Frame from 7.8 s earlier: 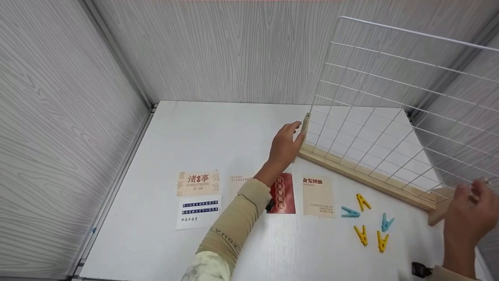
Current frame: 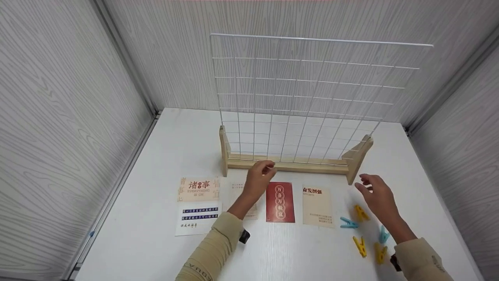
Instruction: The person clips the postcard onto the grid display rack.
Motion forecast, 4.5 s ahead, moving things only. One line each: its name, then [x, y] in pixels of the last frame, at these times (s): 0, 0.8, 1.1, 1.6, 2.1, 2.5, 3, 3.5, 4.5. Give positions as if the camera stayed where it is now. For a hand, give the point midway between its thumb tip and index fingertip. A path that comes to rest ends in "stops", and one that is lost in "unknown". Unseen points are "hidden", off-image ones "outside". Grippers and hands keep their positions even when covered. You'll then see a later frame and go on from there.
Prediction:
beige postcard with dark red heading: [317, 206] [317, 206] [317, 206] [317, 206] [320, 206] [320, 205] [318, 203] [314, 200] [301, 179]
light blue clothespin: [349, 223] [349, 223] [349, 223] [346, 223] [346, 222] [345, 222] [345, 222] [344, 221] [336, 197]

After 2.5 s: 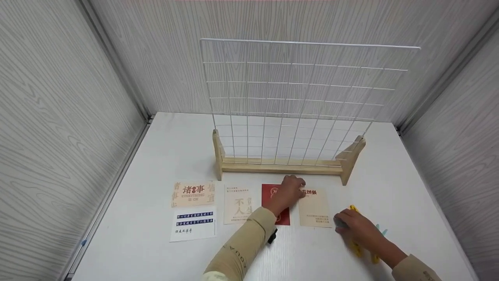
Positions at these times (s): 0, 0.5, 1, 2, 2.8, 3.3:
beige postcard with dark red heading: [315, 207] [313, 205] [309, 202] [295, 182] [275, 173] [260, 160]
light blue clothespin: [340, 222] [339, 223] [339, 222] [330, 199] [307, 184] [292, 161]
left hand: [301, 186] [303, 180] [303, 172] [282, 156] [259, 147] [243, 135]
right hand: [330, 220] [330, 220] [330, 219] [318, 195] [298, 178] [288, 155]

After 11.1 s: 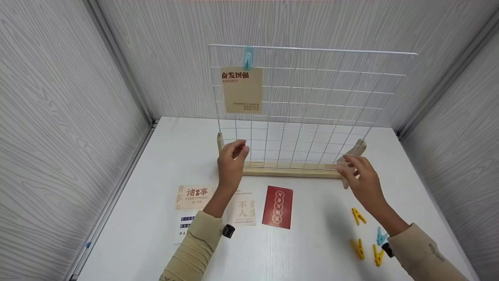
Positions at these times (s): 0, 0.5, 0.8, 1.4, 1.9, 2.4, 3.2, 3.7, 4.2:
red postcard: [278, 207] [278, 207] [278, 207] [278, 207] [279, 207] [281, 203] [286, 195] [289, 194] [292, 188]
yellow clothespin: [358, 216] [358, 216] [358, 216] [358, 215] [358, 216] [356, 213] [354, 207] [354, 198] [346, 190]

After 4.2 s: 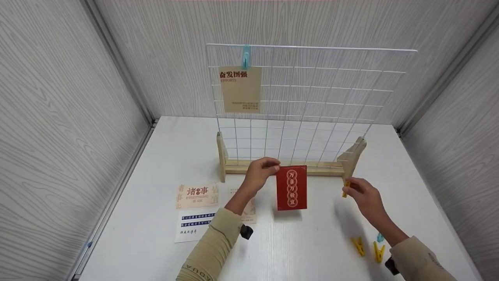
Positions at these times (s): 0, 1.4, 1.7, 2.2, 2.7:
red postcard: [292, 187] [295, 173] [298, 164] [303, 152] [305, 139]
yellow clothespin: [346, 188] [339, 177] [342, 165] [339, 146] [337, 124]
left hand: [276, 161] [280, 146] [283, 137] [287, 124] [290, 111]
right hand: [340, 180] [335, 170] [339, 157] [336, 140] [335, 119]

